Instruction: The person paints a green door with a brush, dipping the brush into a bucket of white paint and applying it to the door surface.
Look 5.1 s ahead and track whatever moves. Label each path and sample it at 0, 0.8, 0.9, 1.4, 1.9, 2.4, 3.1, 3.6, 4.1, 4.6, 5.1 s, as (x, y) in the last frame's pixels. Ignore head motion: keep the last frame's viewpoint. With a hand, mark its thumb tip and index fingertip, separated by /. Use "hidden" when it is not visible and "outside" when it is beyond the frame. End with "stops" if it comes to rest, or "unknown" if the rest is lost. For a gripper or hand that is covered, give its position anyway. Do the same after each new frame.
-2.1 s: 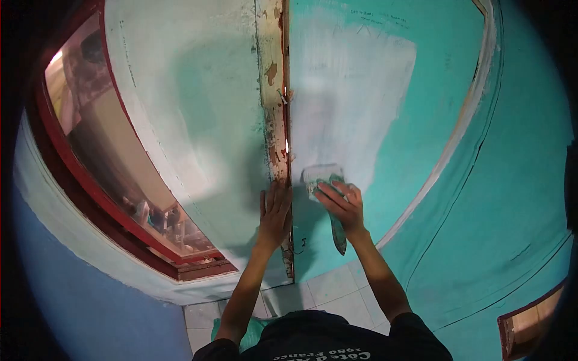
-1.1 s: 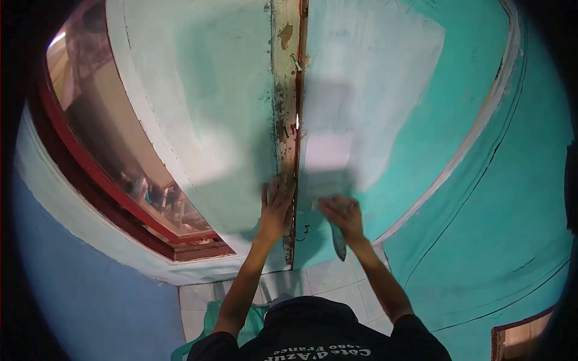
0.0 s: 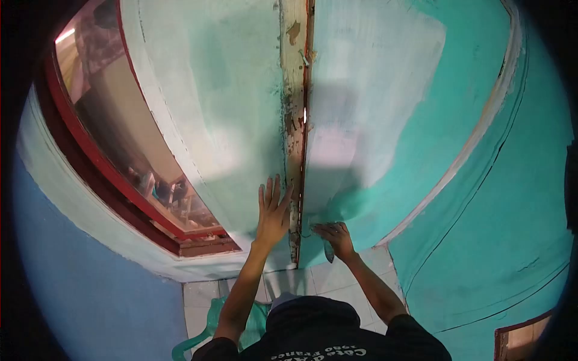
wide paintbrush with green handle: (324, 234) (333, 225) (338, 214) (333, 230) (343, 212) (351, 193) (345, 204) (355, 168) (341, 217) (339, 236) (340, 230)
left hand: (284, 207)/(290, 182) (299, 197)/(302, 172) (301, 201)/(303, 175) (298, 218)/(300, 193) (301, 221)/(301, 196) (303, 220)/(300, 198) (305, 223)/(299, 200) (307, 215)/(299, 190) (302, 226)/(299, 202) (308, 222)/(304, 203) (305, 220)/(303, 202)
right hand: (326, 234)/(315, 226) (334, 227)/(323, 217) (337, 218)/(328, 206) (332, 233)/(323, 225) (339, 211)/(333, 199) (348, 193)/(342, 184) (346, 202)/(335, 194) (355, 169)/(342, 160) (344, 217)/(331, 210) (342, 234)/(332, 229) (342, 231)/(334, 227)

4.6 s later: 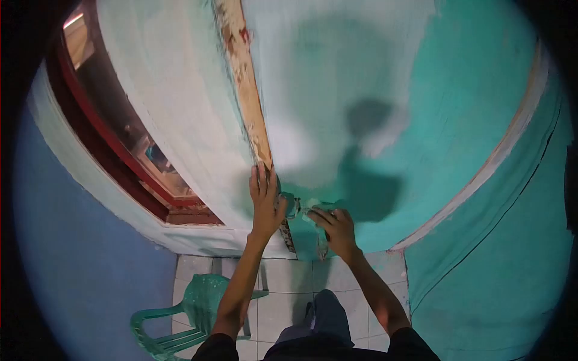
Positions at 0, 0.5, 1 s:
wide paintbrush with green handle: (322, 221) (325, 213) (326, 199)
right hand: (327, 220)/(312, 210) (328, 216)/(317, 207) (334, 198)/(314, 189)

